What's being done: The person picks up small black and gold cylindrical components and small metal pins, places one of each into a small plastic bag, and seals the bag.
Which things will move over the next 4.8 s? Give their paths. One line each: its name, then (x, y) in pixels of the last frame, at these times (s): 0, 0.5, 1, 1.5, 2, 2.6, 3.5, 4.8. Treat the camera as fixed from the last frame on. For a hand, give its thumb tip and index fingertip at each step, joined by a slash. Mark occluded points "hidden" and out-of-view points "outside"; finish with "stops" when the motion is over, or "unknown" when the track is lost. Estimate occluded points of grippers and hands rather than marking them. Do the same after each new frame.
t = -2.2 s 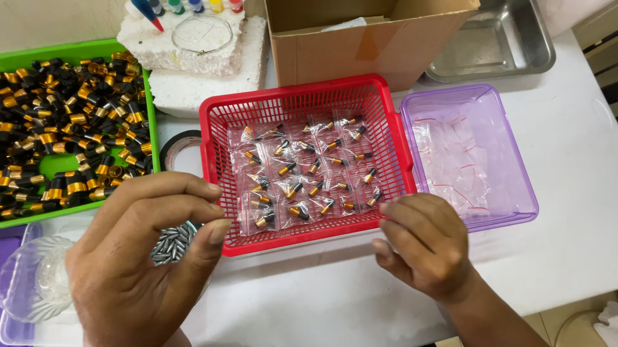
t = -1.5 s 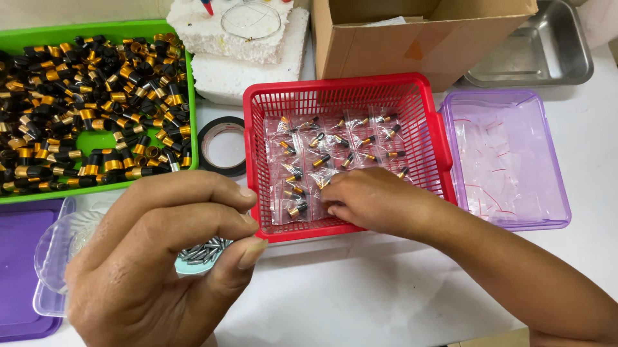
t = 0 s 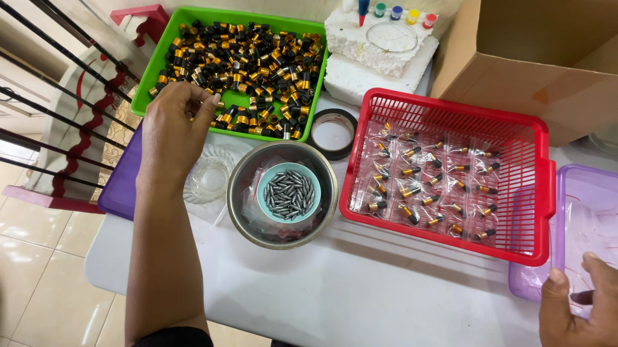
left hand: (216, 103)/(210, 111) (166, 99)/(174, 104) (222, 102)/(195, 90) (225, 89)/(211, 78) (214, 94)/(184, 87) (248, 103)/(233, 93) (244, 69)/(253, 66) (250, 123)/(255, 108)
right hand: (555, 277)/(588, 261) (384, 290)/(384, 275) (372, 283)/(372, 273) (373, 283)/(373, 272) (369, 280)/(369, 273) stops

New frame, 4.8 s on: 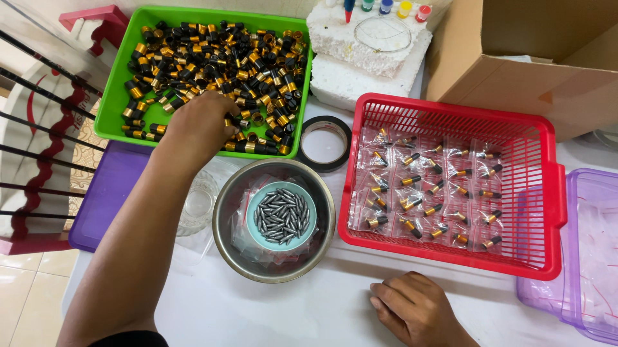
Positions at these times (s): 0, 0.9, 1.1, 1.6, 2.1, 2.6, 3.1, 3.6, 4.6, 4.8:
left hand: (233, 135)/(236, 118) (246, 128)/(242, 126) (243, 115)/(243, 106) (238, 108)/(238, 92) (225, 138)/(221, 113) (193, 126)/(194, 123) (212, 139)/(211, 135) (220, 149)/(219, 144) (328, 217)/(323, 206) (307, 208)/(305, 200)
right hand: (375, 304)/(374, 296) (376, 302)/(374, 295) (377, 302)/(374, 295) (377, 300)/(376, 293) (378, 296)/(377, 292) (382, 289)/(382, 286) (382, 288)/(384, 285) (381, 289)/(382, 284) (386, 318)/(385, 309) (390, 322)/(388, 312)

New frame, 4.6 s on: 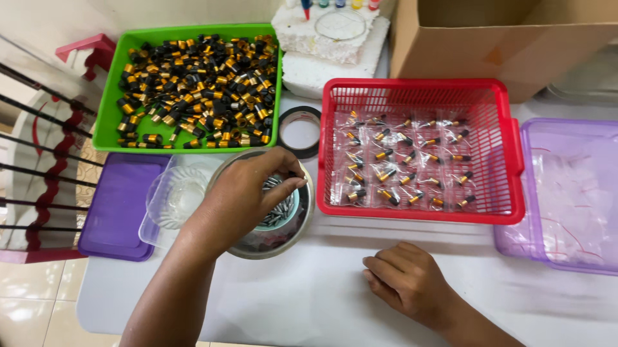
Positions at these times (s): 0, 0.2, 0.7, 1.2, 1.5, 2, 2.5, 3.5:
left hand: (298, 187)/(293, 179) (282, 186)/(281, 180) (301, 197)/(289, 174) (392, 247)/(398, 236) (387, 253)/(389, 246) (382, 257)/(383, 248) (378, 253)/(379, 244) (418, 191)/(402, 139)
right hand: (367, 278)/(367, 272) (370, 280)/(370, 273) (399, 294)/(396, 281) (591, 181)/(590, 165) (533, 183)/(529, 154) (534, 183)/(531, 167) (535, 170)/(535, 180) (424, 175)/(439, 184)

